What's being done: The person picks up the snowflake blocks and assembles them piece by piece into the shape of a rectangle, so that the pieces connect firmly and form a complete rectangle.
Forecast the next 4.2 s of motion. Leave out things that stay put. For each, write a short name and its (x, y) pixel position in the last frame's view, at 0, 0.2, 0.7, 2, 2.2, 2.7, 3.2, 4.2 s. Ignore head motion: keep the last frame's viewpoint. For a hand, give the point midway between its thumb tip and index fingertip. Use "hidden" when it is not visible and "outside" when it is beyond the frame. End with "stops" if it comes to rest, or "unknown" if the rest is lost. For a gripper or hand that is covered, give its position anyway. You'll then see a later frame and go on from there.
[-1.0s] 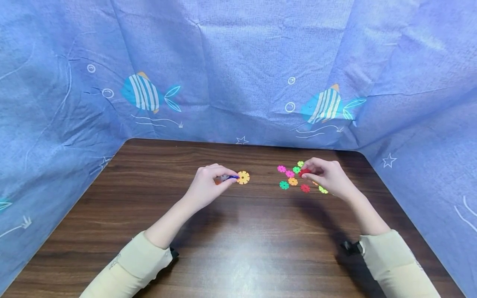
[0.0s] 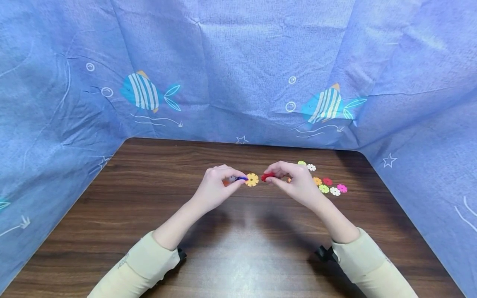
red snowflake block: (268, 176) (264, 178) (262, 180) (256, 182) stops
right hand: (266, 178) (263, 180) (260, 183) (287, 177) (290, 178) (288, 181) (284, 186) (287, 181)

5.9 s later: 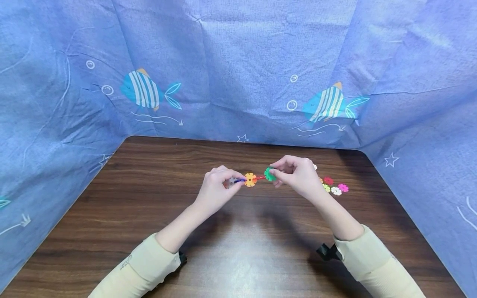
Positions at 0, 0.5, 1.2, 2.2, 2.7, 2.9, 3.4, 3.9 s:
multicolored snowflake block chain: (241, 180) (240, 182) (239, 181) (235, 197) (238, 198) stops
red snowflake block: (259, 177) (257, 180) (251, 181) (244, 173) (241, 174) stops
green snowflake block: (270, 175) (266, 177) (262, 179) (248, 166) (242, 163) (241, 163) (242, 166) (241, 167)
right hand: (271, 172) (267, 175) (260, 176) (284, 169) (294, 174) (295, 175) (291, 180) (293, 182)

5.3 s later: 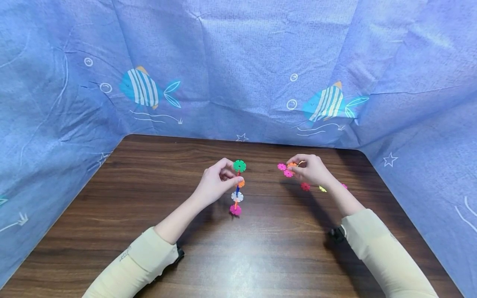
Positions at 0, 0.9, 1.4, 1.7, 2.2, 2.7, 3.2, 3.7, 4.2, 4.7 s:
multicolored snowflake block chain: (237, 196) (240, 194) (242, 194) (243, 195) (245, 193) (247, 194) (251, 187) (251, 191) (251, 193) (249, 195)
red snowflake block: (239, 175) (241, 173) (244, 174) (245, 175) (248, 175) (249, 175) (251, 174) (250, 178) stops
green snowflake block: (239, 166) (242, 164) (245, 165) (247, 166) (249, 166) (250, 167) (250, 169) stops
light orange snowflake block: (292, 166) (274, 162) (262, 164) (260, 168) (261, 169) (261, 170) stops
left hand: (239, 176) (242, 174) (245, 176) stops
right hand: (289, 168) (273, 159) (262, 160) (260, 164) (261, 164) (262, 166) stops

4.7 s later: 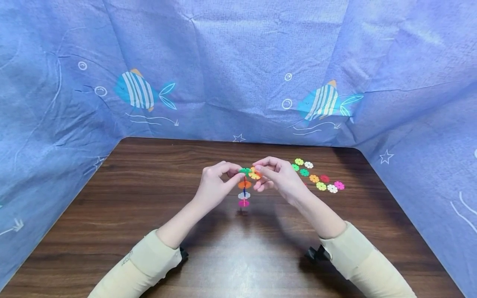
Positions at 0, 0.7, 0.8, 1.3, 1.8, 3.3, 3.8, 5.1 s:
multicolored snowflake block chain: (244, 195) (233, 195) stops
red snowflake block: (244, 179) (234, 177) (232, 178) (230, 179) (230, 180) stops
green snowflake block: (245, 171) (234, 169) stops
light orange snowflake block: (255, 173) (244, 172) (242, 172) (239, 173) (240, 174) stops
red snowflake block: (301, 186) (301, 186) (301, 186) (301, 186) (302, 186) (292, 175) (282, 170) (253, 173)
left hand: (244, 175) (232, 173) (231, 173) (227, 175) (228, 177) (231, 176) stops
right hand: (255, 168) (277, 173) (280, 173) (299, 179) (303, 186) (295, 176) (284, 170) (258, 174)

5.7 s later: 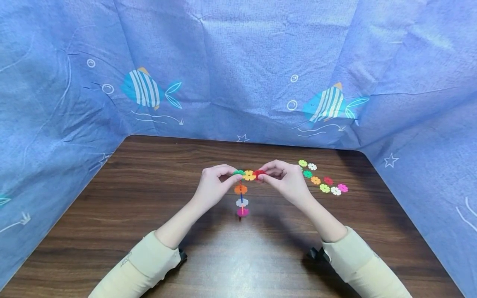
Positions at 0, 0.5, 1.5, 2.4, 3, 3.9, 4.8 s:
yellow-green snowflake block: (325, 188) (325, 188) (325, 188) (325, 188) (326, 189) (318, 176) (294, 161)
right hand: (260, 176) (260, 176) (300, 173) (325, 187) (326, 190) (318, 177) (295, 160)

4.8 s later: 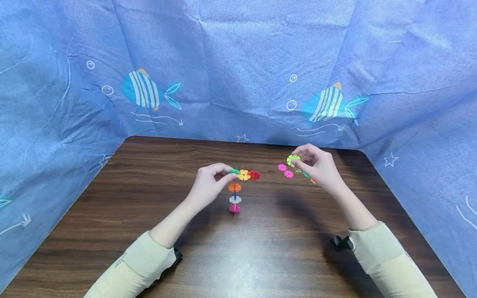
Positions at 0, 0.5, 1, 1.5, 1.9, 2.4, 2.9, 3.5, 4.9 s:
yellow-green snowflake block: (293, 161) (277, 169) (268, 174) (267, 176) (265, 179) (264, 177) (260, 175) stops
right hand: (294, 159) (278, 167) (270, 172) (267, 173) (265, 176) (263, 174) (273, 171) (296, 176) (317, 180)

